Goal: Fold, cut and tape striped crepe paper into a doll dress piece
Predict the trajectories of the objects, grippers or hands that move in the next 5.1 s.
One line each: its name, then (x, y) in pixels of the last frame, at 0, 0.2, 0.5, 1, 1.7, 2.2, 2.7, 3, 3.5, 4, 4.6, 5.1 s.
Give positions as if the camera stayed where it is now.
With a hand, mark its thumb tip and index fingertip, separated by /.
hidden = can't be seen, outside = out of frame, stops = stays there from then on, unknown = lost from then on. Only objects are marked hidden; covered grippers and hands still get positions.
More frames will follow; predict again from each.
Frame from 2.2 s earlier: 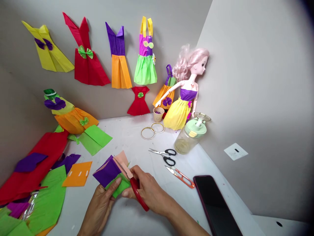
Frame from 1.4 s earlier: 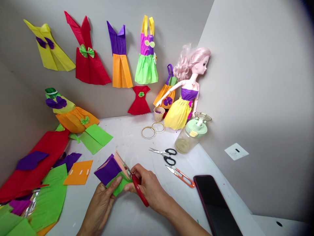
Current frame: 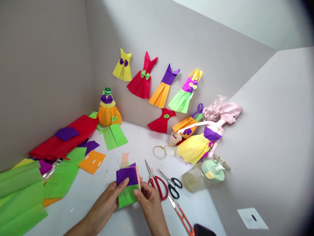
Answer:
purple and green crepe paper piece: (128, 186) (128, 187) (127, 194) (140, 183) (136, 179) (121, 172) (115, 165) (113, 163) stops
large red-handled scissors: (155, 181) (155, 181) (155, 181) (155, 181) (155, 181) (155, 181) (150, 180) (143, 186) (133, 189) (133, 190) (132, 192) (132, 193)
left hand: (128, 178)/(135, 177) (127, 176)/(133, 177) (128, 178)/(133, 181) (133, 185)/(135, 185) (136, 192)/(137, 182) (125, 177)/(130, 172) (120, 173)/(118, 164) (115, 168)/(117, 160) (112, 170)/(115, 162) stops
right hand: (135, 190)/(132, 193) (134, 189)/(131, 196) (133, 191)/(129, 193) (149, 179)/(146, 188) (145, 182)/(143, 191) (145, 181)/(141, 184) (158, 192)/(154, 175) (141, 198)/(143, 174) (121, 212)/(130, 179) (118, 207)/(126, 181) (119, 203)/(126, 184) (120, 201)/(128, 182)

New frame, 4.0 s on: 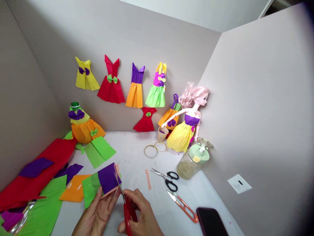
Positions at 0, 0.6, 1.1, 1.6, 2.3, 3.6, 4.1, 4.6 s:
purple and green crepe paper piece: (100, 184) (100, 184) (99, 184) (96, 183) (44, 183) (80, 181) (106, 184) (104, 186)
large red-handled scissors: (126, 203) (127, 206) (127, 206) (138, 193) (129, 231) stops
peach and green paper scrap: (118, 168) (118, 168) (118, 168) (118, 168) (118, 168) (147, 173) (150, 173) (154, 176)
left hand: (101, 189)/(104, 179) (101, 188)/(105, 179) (100, 189)/(105, 179) (99, 188)/(103, 177) (52, 185)/(61, 172) (84, 182)/(90, 171) (107, 189)/(110, 189) (107, 189)/(109, 190)
right hand: (110, 230)/(118, 197) (112, 225)/(118, 200) (113, 222)/(120, 197) (133, 202)/(136, 181) (116, 211)/(115, 183) (143, 173)/(145, 169) (147, 176)/(149, 172) (150, 174)/(150, 176)

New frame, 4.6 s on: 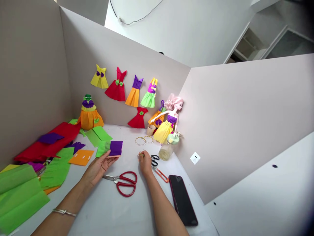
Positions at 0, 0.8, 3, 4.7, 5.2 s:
right hand: (139, 153)/(139, 155) (140, 154)/(139, 153) (147, 229)/(144, 222) (144, 115)/(146, 115) (142, 115)/(144, 116)

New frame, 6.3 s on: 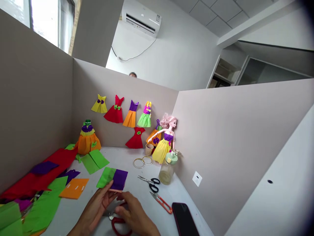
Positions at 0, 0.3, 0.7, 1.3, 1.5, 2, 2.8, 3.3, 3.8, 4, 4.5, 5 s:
purple and green crepe paper piece: (113, 179) (112, 178) (110, 178) (113, 181) (115, 182) (122, 180) (126, 179) (125, 180) (124, 181) (124, 183) stops
large red-handled scissors: (118, 222) (116, 213) (138, 189) (144, 179) stops
left hand: (116, 184)/(116, 183) (113, 183)/(114, 181) (112, 182)/(114, 176) (115, 184)/(118, 182) (117, 184)/(121, 181) (116, 183)/(118, 183) (118, 187)/(116, 185) (120, 189)/(117, 184) (120, 187)/(117, 184) (119, 187)/(117, 184) (120, 188)/(118, 184) (118, 186)/(115, 185)
right hand: (115, 209)/(117, 194) (117, 226)/(116, 212) (139, 190)/(138, 186) (134, 176)/(128, 178) (125, 183)/(123, 185) (128, 182)/(125, 183) (123, 187)/(124, 190) (124, 186)/(124, 189) (123, 188)/(124, 189) (125, 185)/(124, 182) (125, 185)/(124, 187) (125, 184)/(126, 188)

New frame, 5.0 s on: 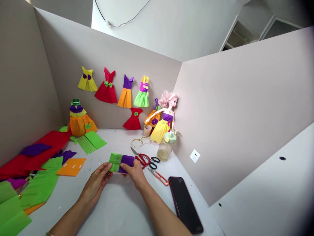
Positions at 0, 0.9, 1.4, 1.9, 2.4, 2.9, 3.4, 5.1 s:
purple and green crepe paper piece: (121, 163) (125, 155) (124, 156) (125, 153) (139, 124) (138, 119) (138, 120) hidden
left hand: (113, 165)/(111, 164) (109, 161)/(110, 161) (109, 160)/(109, 160) (107, 161)/(108, 160) (108, 161)/(111, 161) (109, 161)/(112, 162) stops
right hand: (120, 163)/(122, 167) (126, 153)/(128, 158) (124, 154)/(127, 159) (126, 150)/(128, 156) (139, 123)/(140, 124) (138, 119)/(139, 120) (137, 119)/(139, 120) unknown

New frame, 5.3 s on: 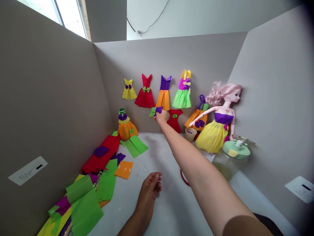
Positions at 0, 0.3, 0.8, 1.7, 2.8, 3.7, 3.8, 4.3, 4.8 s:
purple and green crepe paper piece: (156, 112) (153, 130) (158, 174) (161, 177) (162, 175) (169, 169) (168, 170) (177, 191) (173, 196)
left hand: (159, 175)/(161, 177) (153, 172)/(155, 172) (149, 169)/(153, 167) (155, 173)/(156, 169) (155, 173)/(155, 167) (162, 179)/(157, 177) (161, 178)/(156, 177) (166, 185)/(164, 185) (162, 179)/(160, 180)
right hand: (156, 111)/(157, 112) (154, 128)/(154, 131) (162, 175)/(163, 177) (164, 177)/(164, 180) (168, 172)/(169, 177) (172, 171)/(172, 172) (171, 171)/(170, 172) (178, 171)/(175, 166) (174, 176)/(172, 173)

